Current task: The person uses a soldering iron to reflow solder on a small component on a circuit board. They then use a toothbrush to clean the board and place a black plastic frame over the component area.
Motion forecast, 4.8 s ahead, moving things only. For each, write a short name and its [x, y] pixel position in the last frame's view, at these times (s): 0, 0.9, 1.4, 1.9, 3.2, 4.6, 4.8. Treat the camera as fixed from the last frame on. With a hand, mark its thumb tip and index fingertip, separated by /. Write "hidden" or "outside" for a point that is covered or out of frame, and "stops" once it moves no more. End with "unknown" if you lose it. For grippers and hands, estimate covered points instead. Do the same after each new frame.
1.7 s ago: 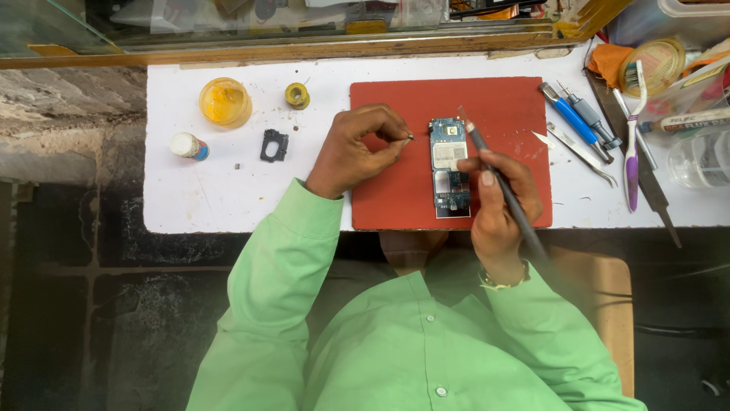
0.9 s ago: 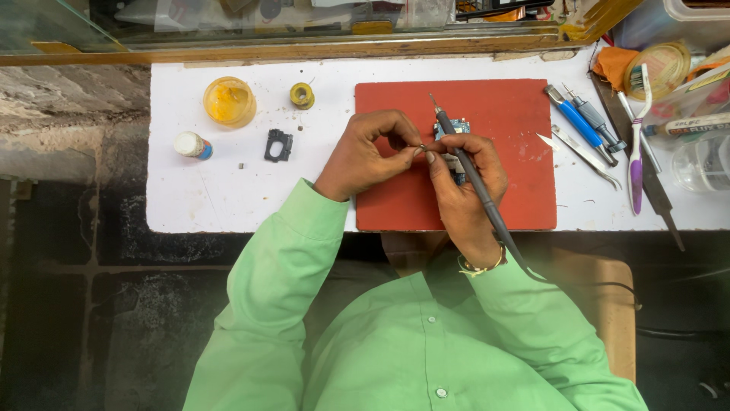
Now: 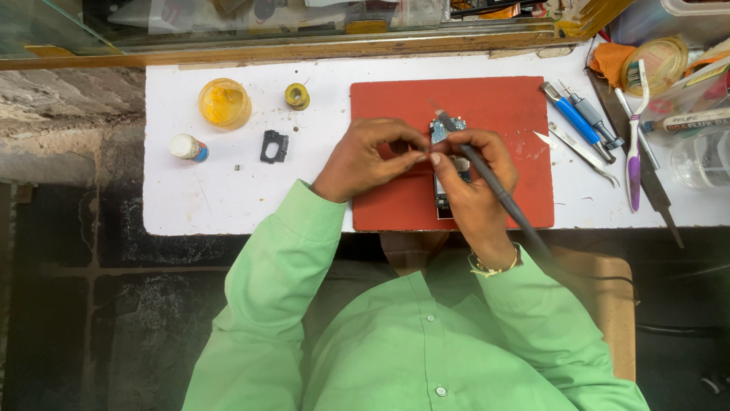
black soldering iron: [488, 178] [502, 214] [508, 224] [494, 210] [516, 174] [518, 172] [536, 170]
small black electronic component: [429, 152] [443, 112] [441, 124] [432, 128] [447, 145] [445, 137] [443, 133]
blue phone circuit board: [449, 167] [467, 167] [476, 168] [462, 166] stops
left hand: [421, 159]/[423, 145] [439, 119]/[439, 108] [437, 136]/[437, 119] [432, 134]/[432, 121] [441, 159]/[441, 138] [443, 147]/[443, 134] [441, 143]/[441, 128]
right hand: [436, 156]/[453, 138] [448, 206]/[496, 190] [449, 211]/[500, 208] [447, 200]/[485, 181] [466, 144]/[488, 128] [465, 144]/[488, 125] [479, 140]/[508, 119]

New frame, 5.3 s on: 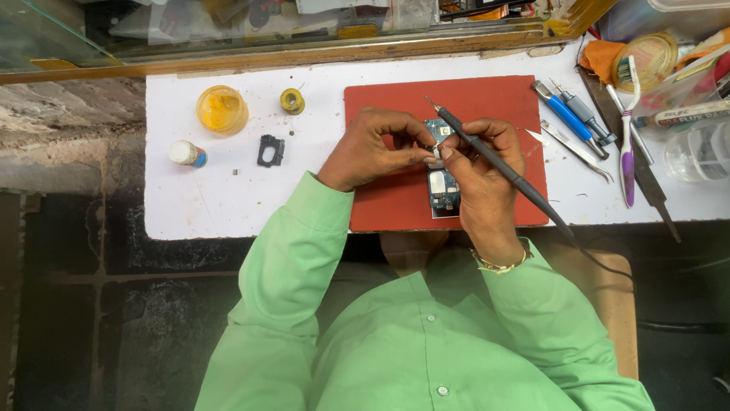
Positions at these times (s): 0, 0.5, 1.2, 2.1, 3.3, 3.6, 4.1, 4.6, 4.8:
black soldering iron: [498, 163] [500, 160] [501, 204] [497, 199] [499, 198] [516, 188] [513, 176] stops
small black electronic component: [435, 148] [431, 148] [423, 130] [423, 133] [424, 133] [421, 139] [413, 145] stops
left hand: [428, 159]/[428, 146] [429, 159]/[429, 145] [424, 138]/[422, 127] [427, 142]/[422, 130] [426, 142]/[424, 131] [426, 147]/[421, 135] [417, 153]/[413, 143] stops
right hand: [445, 149]/[467, 127] [454, 151]/[473, 127] [479, 188]/[491, 173] [477, 185]/[485, 171] [479, 185]/[489, 173] [500, 174]/[508, 165] [487, 161]/[493, 156] [479, 161]/[482, 156] [478, 161]/[483, 155]

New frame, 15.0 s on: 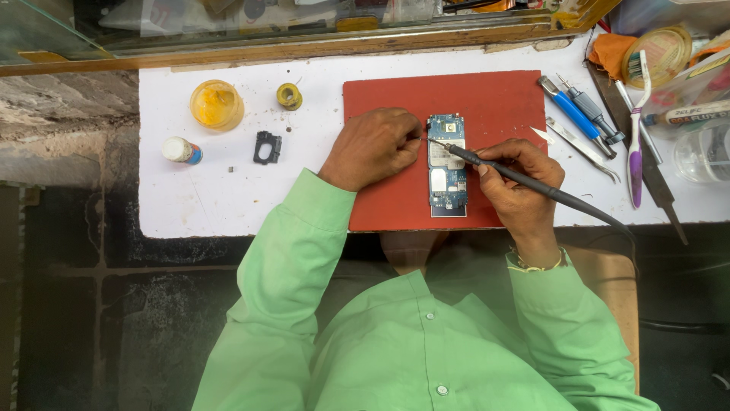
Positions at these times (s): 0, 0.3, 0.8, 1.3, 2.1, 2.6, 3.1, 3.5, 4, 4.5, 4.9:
left hand: [412, 139]/[410, 137] [413, 141]/[409, 136] [415, 145]/[416, 132] [415, 138]/[408, 133] [418, 142]/[422, 127] [421, 141]/[423, 126] [419, 141]/[422, 130] stops

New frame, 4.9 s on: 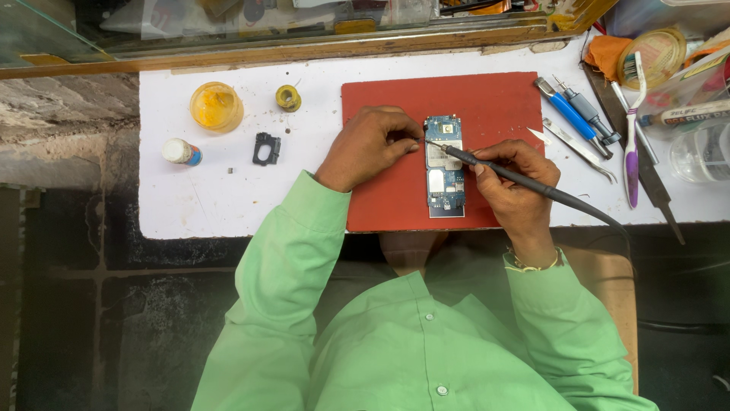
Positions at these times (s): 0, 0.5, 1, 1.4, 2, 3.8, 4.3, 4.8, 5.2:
black soldering iron: [511, 175] [511, 175] [511, 176] [515, 177] [536, 170] hidden hidden hidden hidden
left hand: [416, 146]/[418, 137] [415, 146]/[418, 137] [416, 147]/[419, 138] [415, 146]/[418, 138] [412, 144]/[413, 134] [367, 121]/[371, 118] [376, 128]/[381, 124] [395, 138]/[397, 125] [433, 208]/[424, 161]
right hand: [476, 163]/[482, 155] [478, 164]/[483, 155] [479, 163]/[483, 156] [482, 163]/[486, 156] [508, 154]/[516, 146] outside unknown

